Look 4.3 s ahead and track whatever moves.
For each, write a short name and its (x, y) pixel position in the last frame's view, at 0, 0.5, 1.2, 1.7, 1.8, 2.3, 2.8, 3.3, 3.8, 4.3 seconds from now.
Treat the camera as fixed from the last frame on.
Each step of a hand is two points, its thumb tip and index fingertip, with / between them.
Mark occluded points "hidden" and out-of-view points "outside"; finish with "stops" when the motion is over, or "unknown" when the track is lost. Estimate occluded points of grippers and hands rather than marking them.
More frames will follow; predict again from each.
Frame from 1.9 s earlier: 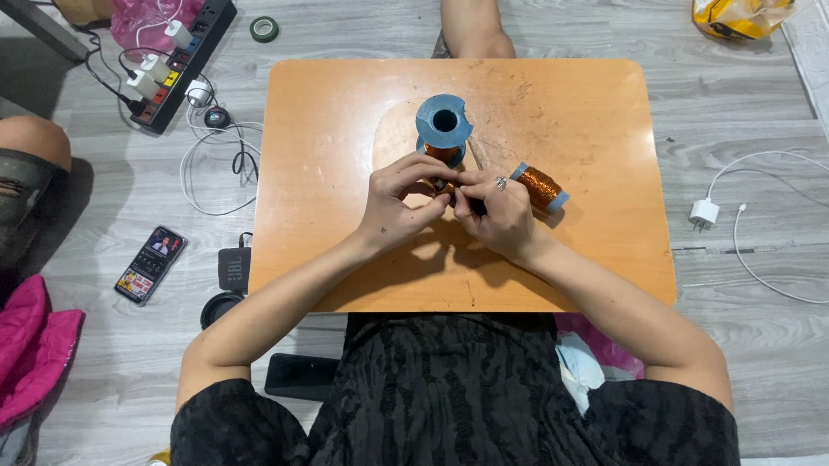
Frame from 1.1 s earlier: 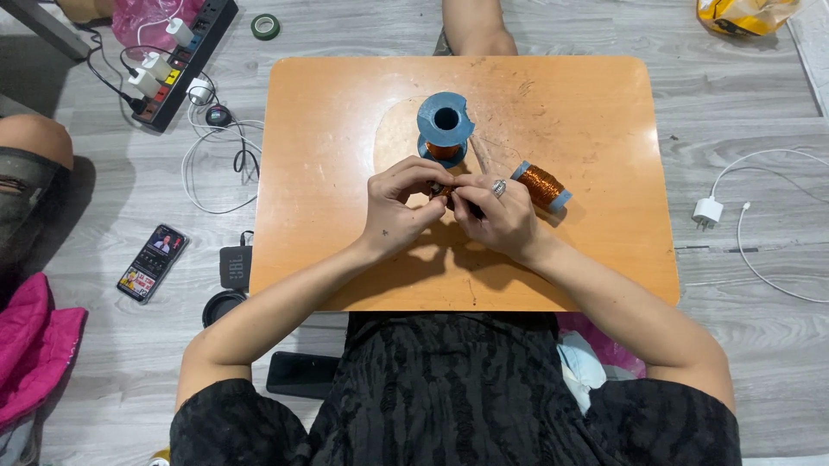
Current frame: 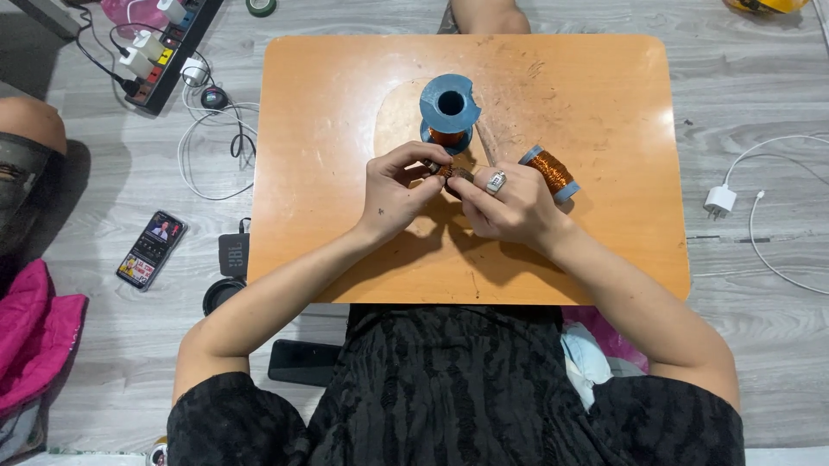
left hand: (446, 178)/(450, 160) (448, 176)/(452, 159) (432, 165)/(437, 148) (446, 171)/(448, 148) (447, 175)/(450, 147) (439, 179)/(455, 145) (437, 179)/(455, 152) (431, 175)/(448, 160) (429, 171)/(447, 156) (430, 178)/(448, 159)
right hand: (468, 183)/(457, 183) (472, 183)/(458, 179) (447, 199)/(440, 164) (461, 193)/(446, 176) (461, 191)/(447, 176) (460, 192)/(446, 177) (464, 179)/(443, 176) (462, 184)/(442, 179) stops

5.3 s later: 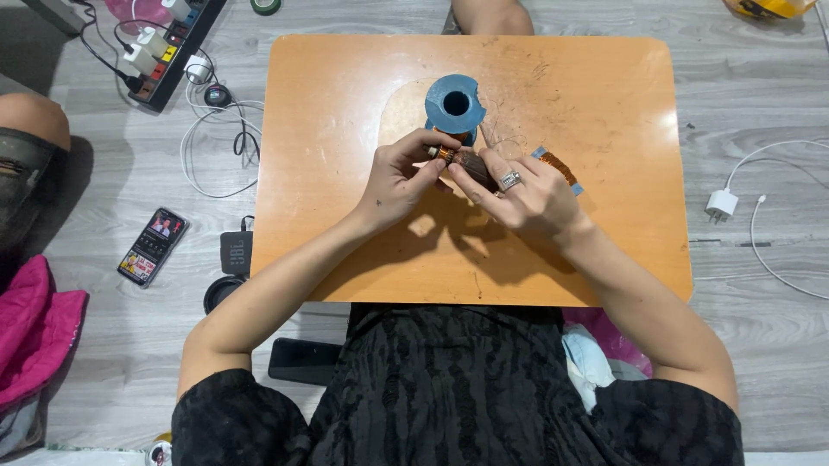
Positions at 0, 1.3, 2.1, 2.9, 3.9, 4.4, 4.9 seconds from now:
copper-wound motor armature: (474, 168) (469, 175) (466, 178) (463, 182) (462, 180) (459, 189) (460, 189)
left hand: (444, 157)/(459, 138) (432, 173)/(452, 152) (430, 177)/(449, 159) (427, 183)/(450, 166) (426, 178)/(448, 161) (427, 186)/(443, 173) (432, 188)/(444, 175)
right hand: (472, 186)/(453, 164) (474, 186)/(450, 171) (469, 192)/(447, 177) (469, 188)/(440, 184) (466, 188)/(442, 179) (465, 198)/(442, 190) (457, 189)/(451, 180)

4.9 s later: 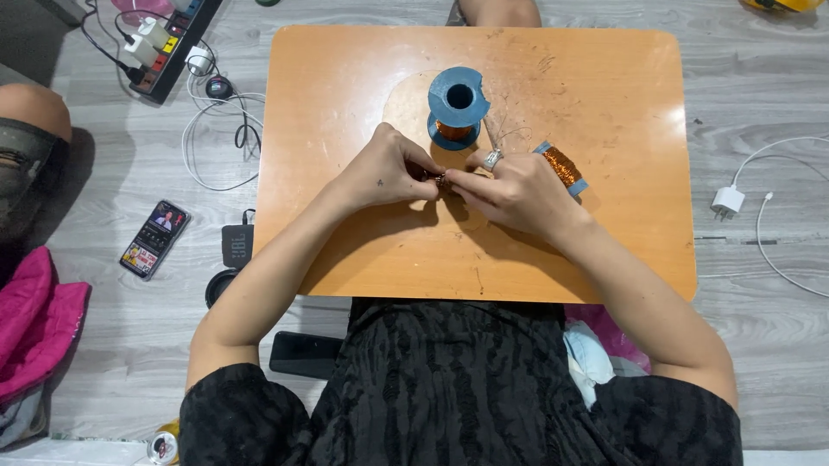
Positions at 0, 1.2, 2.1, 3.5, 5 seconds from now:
copper-wound motor armature: (461, 185) (462, 188) (464, 180) (481, 190) (461, 188)
left hand: (433, 185)/(445, 171) (432, 183)/(448, 169) (430, 178)/(443, 166) (458, 185)/(463, 155) (444, 157)/(458, 153)
right hand: (458, 185)/(453, 176) (451, 177)/(452, 179) (456, 187)/(442, 178) (480, 200)/(459, 185) (453, 190)/(451, 176)

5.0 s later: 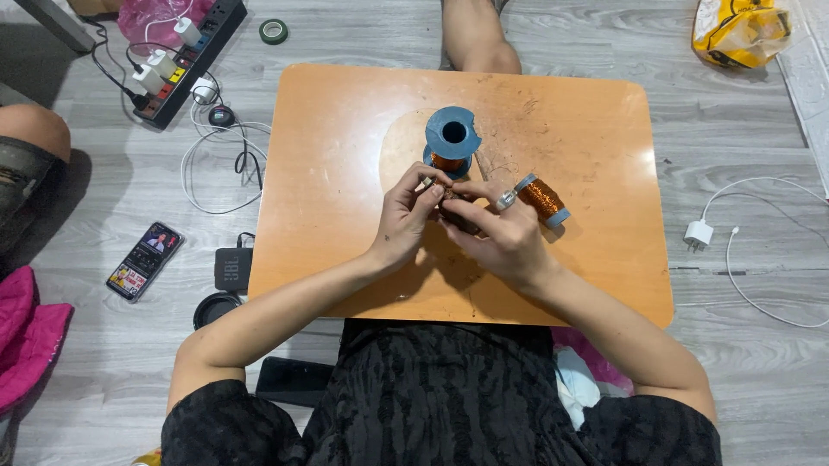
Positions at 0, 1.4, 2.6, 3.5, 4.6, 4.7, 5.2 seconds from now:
copper-wound motor armature: (455, 214) (462, 200) (434, 202) stops
left hand: (439, 185)/(451, 181) (448, 190)/(456, 173) (458, 195)/(444, 179) (461, 197)/(446, 180) (443, 197)/(449, 175) stops
right hand: (447, 216)/(446, 202) (451, 203)/(462, 192) (456, 206)/(455, 199) (468, 201)/(466, 194) (466, 205)/(462, 201) (465, 206)/(461, 203) (463, 215)/(457, 213)

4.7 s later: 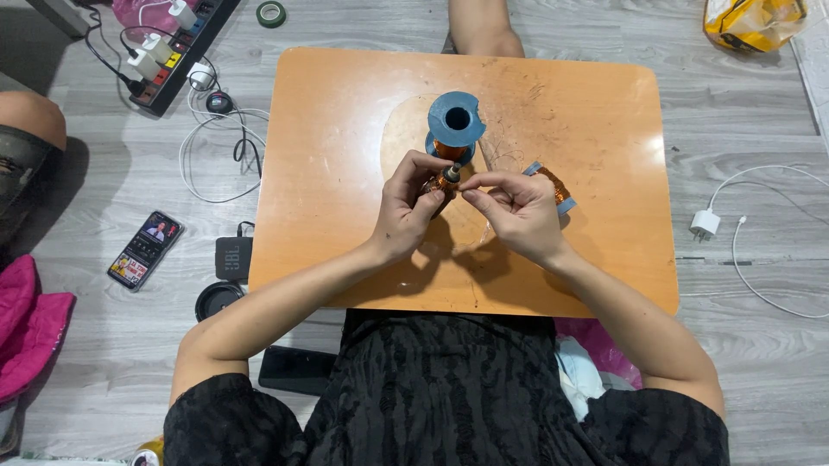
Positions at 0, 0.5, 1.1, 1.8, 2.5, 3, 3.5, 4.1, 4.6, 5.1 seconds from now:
right hand: (468, 195)/(464, 192) (466, 204)/(460, 202) (458, 217)/(449, 217) (457, 219)/(449, 218) (460, 215)/(452, 214) (464, 211)/(455, 212) (466, 208)/(457, 209) (470, 200)/(460, 198) (460, 205)/(458, 200) (467, 200)/(462, 197)

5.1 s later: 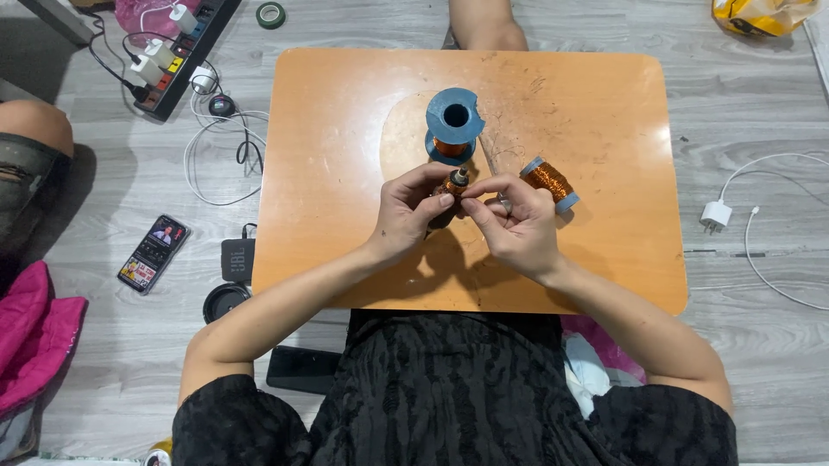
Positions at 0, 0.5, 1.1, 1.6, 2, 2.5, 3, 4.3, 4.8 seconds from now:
copper-wound motor armature: (443, 206) (437, 206) (435, 208) (435, 212) (441, 207) (458, 205) (467, 204) (464, 213) (463, 213)
left hand: (453, 196)/(461, 173) (447, 202)/(457, 178) (443, 203)/(454, 183) (441, 208)/(457, 187) (447, 198)/(461, 177) (461, 187)/(468, 162) (462, 182)/(466, 149) (444, 197)/(456, 179) (443, 195)/(456, 179)
right hand: (464, 198)/(459, 196) (460, 210)/(449, 207) (464, 215)/(452, 212) (464, 212)/(456, 210) (471, 199)/(462, 194) (482, 177)/(472, 174) (479, 174)/(468, 175) (471, 189)/(461, 188) (471, 197)/(458, 198)

